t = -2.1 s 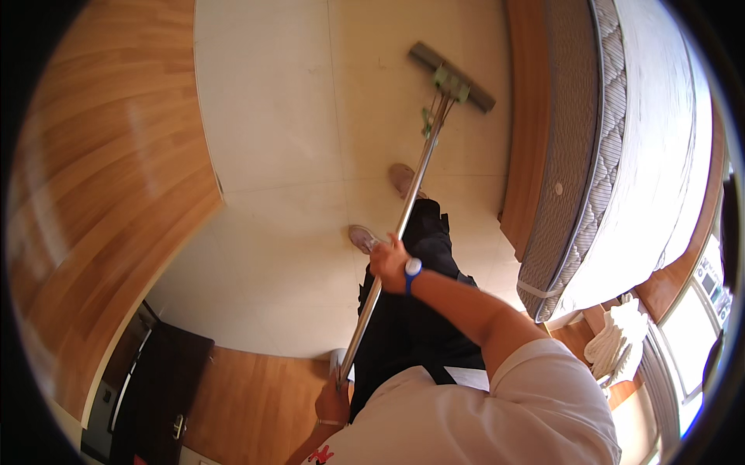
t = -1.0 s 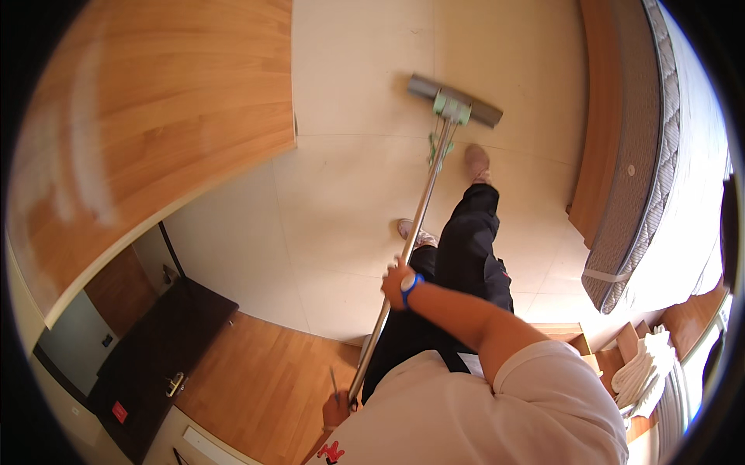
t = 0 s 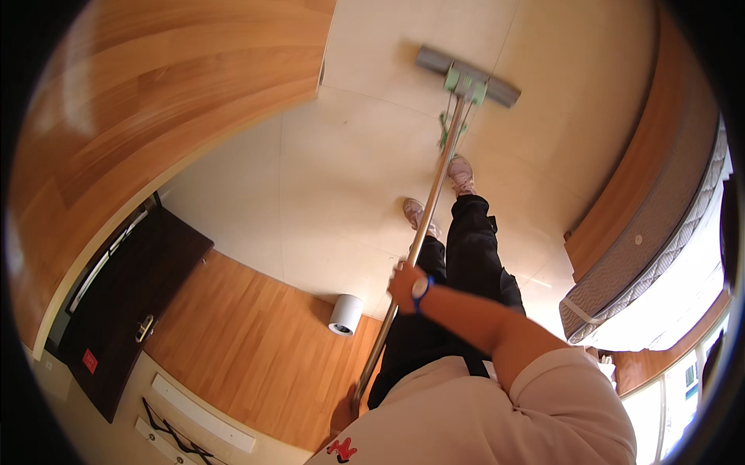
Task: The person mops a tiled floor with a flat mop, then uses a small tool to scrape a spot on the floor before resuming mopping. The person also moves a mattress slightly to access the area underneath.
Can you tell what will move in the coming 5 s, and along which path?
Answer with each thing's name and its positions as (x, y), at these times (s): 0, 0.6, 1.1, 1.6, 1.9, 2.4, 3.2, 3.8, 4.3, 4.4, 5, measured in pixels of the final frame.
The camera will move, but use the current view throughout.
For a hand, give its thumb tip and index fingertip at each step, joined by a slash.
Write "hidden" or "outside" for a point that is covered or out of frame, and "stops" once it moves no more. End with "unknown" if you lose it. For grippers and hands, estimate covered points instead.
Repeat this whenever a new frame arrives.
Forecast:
sponge mop with metal pole and green fittings: (424, 227) (454, 115) (411, 123) (351, 271) (382, 229) (531, 174) (465, 245) (458, 227) (397, 238) (419, 220) (532, 190)
small slim white and blue tool: (381, 309) (392, 297) (358, 281) (295, 389) (306, 358) (448, 251) (341, 344) (333, 299) (285, 342) (303, 323) (442, 258)
left hand: (359, 394)/(354, 384) (394, 305)/(385, 284) (361, 285)/(358, 266) (293, 392)/(290, 382) (310, 359)/(307, 347) (435, 269)/(430, 253) (345, 356)/(333, 349) (329, 313)/(326, 301) (296, 318)/(291, 304) (318, 308)/(314, 291) (432, 275)/(436, 245)
right hand: (402, 293)/(404, 290) (443, 166)/(439, 160) (405, 164)/(400, 153) (328, 328)/(325, 322) (353, 283)/(352, 279) (510, 180)/(510, 172) (422, 282)/(423, 279) (415, 242)/(418, 234) (345, 284)/(345, 279) (374, 259)/(374, 253) (511, 190)/(513, 182)

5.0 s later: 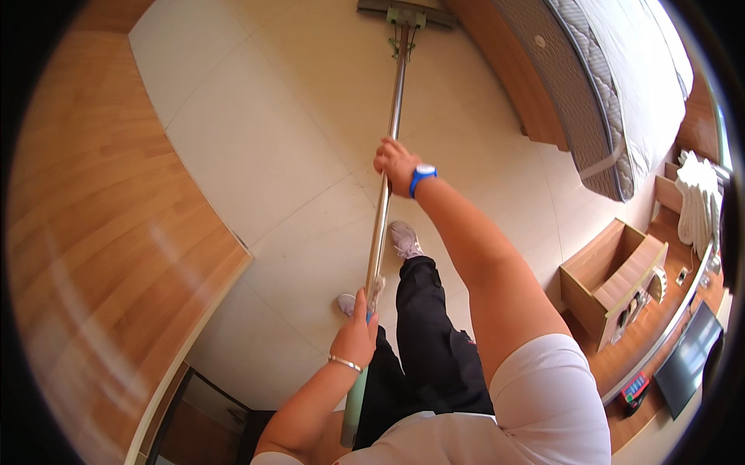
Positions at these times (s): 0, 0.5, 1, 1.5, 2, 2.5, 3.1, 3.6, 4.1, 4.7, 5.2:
sponge mop with metal pole and green fittings: (390, 157) (373, 295) (418, 243) (417, 244) (394, 263) (393, 286) (373, 291) (294, 373) (412, 283) (356, 325) (294, 396)
small slim white and blue tool: (376, 295) (314, 410) (324, 361) (303, 389) (297, 407) (301, 434) (305, 409) outside (323, 380) (302, 406) outside
left hand: (379, 317)/(361, 290) (314, 423)/(306, 405) (319, 381)/(310, 362) (307, 409)/(293, 387) (301, 423)/(290, 423) (310, 445)/(304, 449) (309, 424)/(302, 414) outside (321, 397)/(308, 390) (299, 419)/(290, 406) outside
right hand: (392, 176)/(383, 170) (357, 329)/(350, 322) (392, 265)/(389, 258) (380, 279)/(378, 270) (370, 300)/(366, 292) (368, 337)/(365, 328) (356, 315)/(346, 306) (286, 409)/(282, 403) (392, 296)/(389, 291) (360, 320)/(350, 306) (301, 426)/(296, 420)

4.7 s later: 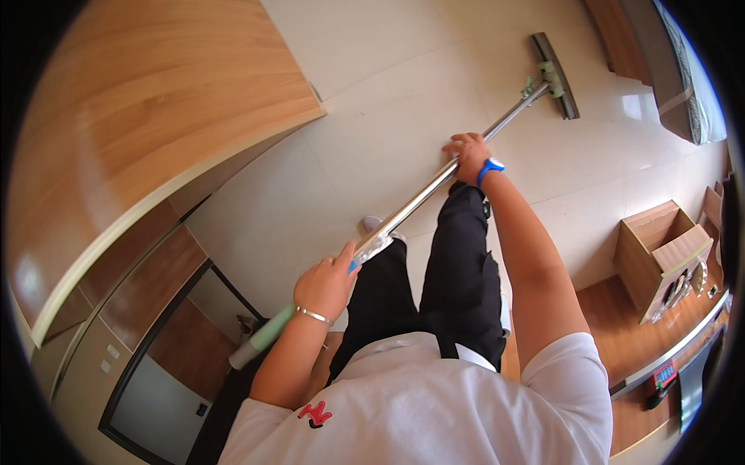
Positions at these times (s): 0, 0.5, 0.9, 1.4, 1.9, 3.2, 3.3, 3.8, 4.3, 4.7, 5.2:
sponge mop with metal pole and green fittings: (466, 151) (336, 273) (351, 193) (409, 149) (391, 227) (318, 185) (320, 186) (342, 116) (331, 22) (375, 131) (390, 135)
small slim white and blue tool: (370, 250) (297, 398) (311, 339) (334, 299) (257, 340) hidden hidden (353, 274) (362, 144) hidden hidden
left hand: (358, 272)/(352, 248) (299, 409)/(292, 396) (314, 348)/(305, 335) (332, 313)/(328, 301) (264, 353)/(259, 350) (286, 346)/(291, 353) (294, 342)/(299, 350) (356, 286)/(367, 284) (370, 136)/(379, 142) (402, 298)/(402, 296) (400, 281)/(396, 283)
right hand: (455, 169)/(446, 151) (331, 318)/(327, 311) (345, 246)/(346, 240) (392, 199)/(388, 189) (357, 271)/(354, 265) (318, 248)/(319, 244) (324, 240)/(323, 235) (356, 162)/(353, 158) (358, 62)/(353, 58) (391, 182)/(391, 180) (414, 203)/(406, 200)

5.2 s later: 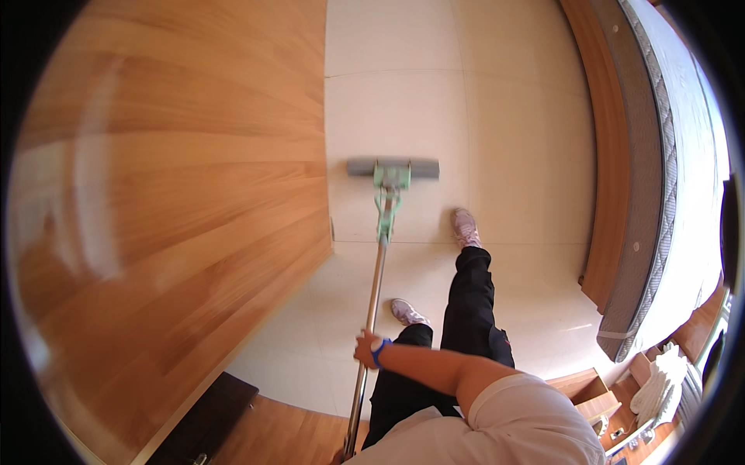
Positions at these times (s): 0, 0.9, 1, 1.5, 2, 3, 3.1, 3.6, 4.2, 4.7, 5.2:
sponge mop with metal pole and green fittings: (374, 302) (463, 208) (447, 255) (436, 301) (457, 129) (415, 293) (436, 218) (549, 52) (510, 199) (457, 326) (547, 149)
small slim white and blue tool: hidden (409, 350) (383, 394) (384, 430) (444, 243) (400, 368) (394, 381) (547, 68) (461, 312) (489, 282) (514, 252)
left hand: (346, 421)/(340, 418) (412, 357)/(404, 347) (390, 397)/(382, 387) (378, 404)/(370, 396) (444, 260)/(434, 249) (373, 433)/(360, 421) (399, 392)/(384, 375) (548, 90)/(531, 73) (462, 330)/(452, 299) (394, 450)/(377, 443) (523, 269)/(504, 263)
right hand: (371, 365)/(365, 357) (446, 250)/(439, 241) (427, 302)/(418, 290) (422, 345)/(420, 340) (454, 152)/(444, 136) (403, 355)/(400, 350) (419, 275)/(415, 269) (546, 179)/(545, 164) (524, 234)/(528, 204) (439, 367)/(440, 355) (537, 163)/(533, 145)

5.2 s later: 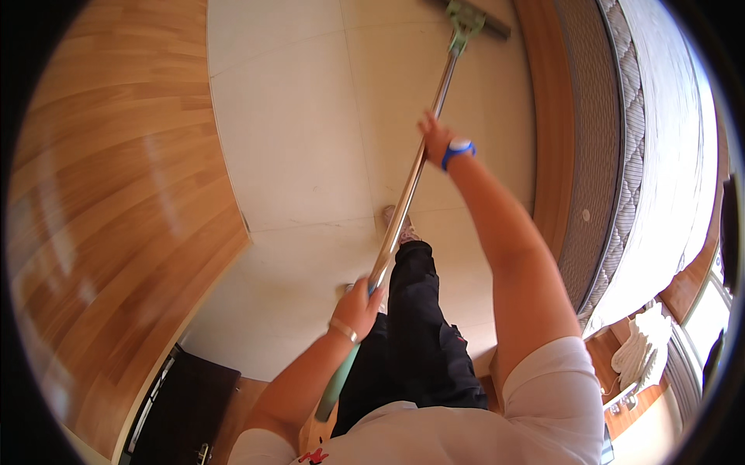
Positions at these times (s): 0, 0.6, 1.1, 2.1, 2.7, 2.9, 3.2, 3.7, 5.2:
sponge mop with metal pole and green fittings: (428, 137) (356, 260) (297, 372) (321, 341) (272, 344) (329, 331) (404, 319) (300, 327) (402, 358)
small slim white and blue tool: (378, 272) (311, 367) (266, 461) (258, 406) (193, 403) (235, 380) (335, 370) (234, 389) (356, 390)
left hand: (384, 292)/(370, 283) (310, 381)/(302, 369) (269, 464)/outside (253, 416)/(247, 403) (196, 411)/(193, 409) (233, 391)/(229, 385) (315, 377)/(316, 365) (233, 398)/(230, 387) (342, 396)/(346, 383)
right hand: (428, 149)/(424, 127) (365, 267)/(357, 249) (296, 399)/(289, 392) (319, 336)/(321, 330) (257, 352)/(257, 348) (323, 324)/(323, 318) (417, 299)/(419, 292) (293, 323)/(295, 316) (398, 347)/(417, 337)

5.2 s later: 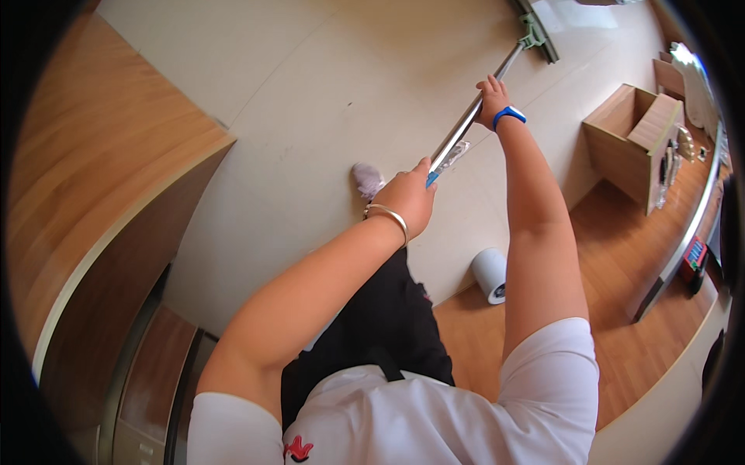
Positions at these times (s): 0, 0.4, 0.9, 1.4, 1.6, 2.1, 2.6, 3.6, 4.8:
sponge mop with metal pole and green fittings: (482, 100) (345, 212) (227, 359) (249, 324) (228, 330) (156, 401) (137, 388) (144, 379) (144, 379)
small slim white and blue tool: (449, 160) (281, 316) (208, 425) (230, 385) (209, 388) (146, 400) (109, 376) (222, 413) (228, 430)
left hand: (433, 187)/(427, 165) (279, 332)/(274, 310) (215, 431)/(218, 433) (231, 398)/(224, 386) (212, 400)/(205, 388) (149, 410)/(144, 405) (103, 384)/(98, 382) (231, 420)/(231, 418) (231, 436)/(232, 434)
right hand: (473, 116)/(482, 85) (344, 234)/(336, 203) (241, 370)/(229, 358) (259, 303)/(256, 294) (241, 309)/(236, 302) (210, 348)/(192, 336) (339, 345)/(347, 337) (381, 315)/(386, 308) (222, 426)/(223, 424)

